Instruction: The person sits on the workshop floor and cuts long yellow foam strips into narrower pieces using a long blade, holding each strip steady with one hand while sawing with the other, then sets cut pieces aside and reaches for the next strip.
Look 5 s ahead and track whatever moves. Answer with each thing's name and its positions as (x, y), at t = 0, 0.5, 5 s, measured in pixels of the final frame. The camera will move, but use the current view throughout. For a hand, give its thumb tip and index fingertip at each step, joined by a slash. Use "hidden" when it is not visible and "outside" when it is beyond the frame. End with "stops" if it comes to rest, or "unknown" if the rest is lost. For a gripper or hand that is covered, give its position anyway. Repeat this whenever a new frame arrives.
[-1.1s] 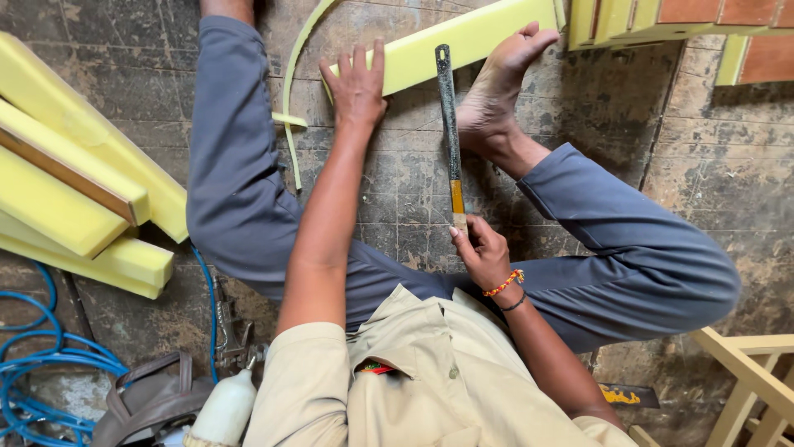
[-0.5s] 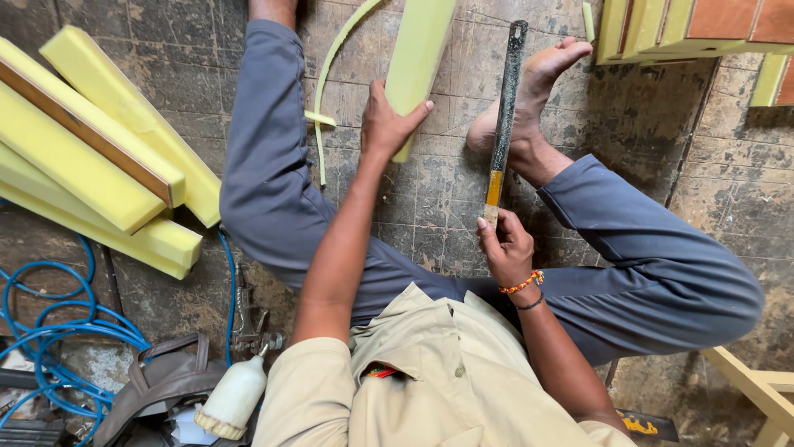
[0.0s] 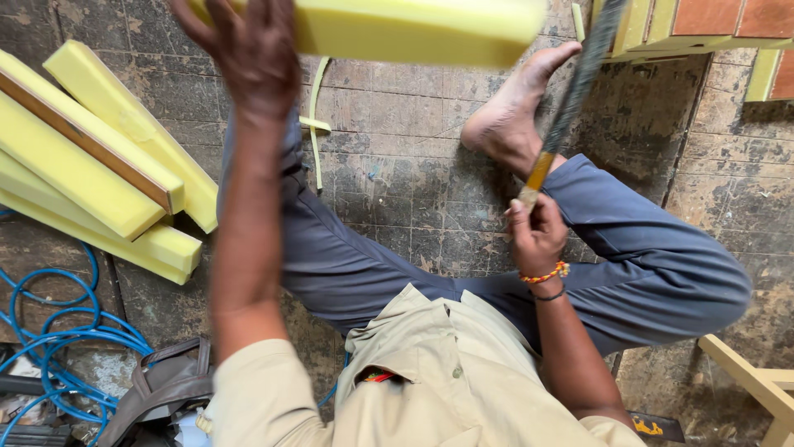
long blade with yellow taped handle: (564, 109) (568, 93) (451, 147)
long yellow foam strip: (378, 25) (424, 68) hidden
left hand: (261, 6)/outside outside unknown
right hand: (516, 204)/(522, 196) (519, 183)/(526, 176) (461, 217)/(471, 188)

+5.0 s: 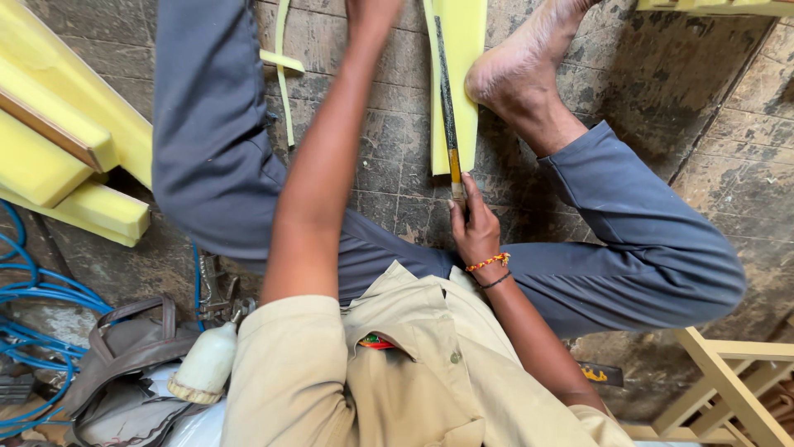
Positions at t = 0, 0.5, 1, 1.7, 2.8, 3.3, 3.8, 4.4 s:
long blade with yellow taped handle: (449, 118) (445, 108) (443, 158) (453, 105) (449, 96) (443, 127) (537, 126) (547, 115)
long yellow foam strip: hidden (458, 78) (460, 68) (463, 54) hidden hidden (461, 41) (486, 1)
right hand: (452, 200)/(467, 170) (450, 180)/(462, 154) (450, 241)/(463, 219) (458, 177)/(472, 151) (452, 171)/(463, 142) (449, 212)/(457, 188) (511, 229)/(536, 201) (519, 226)/(546, 198)

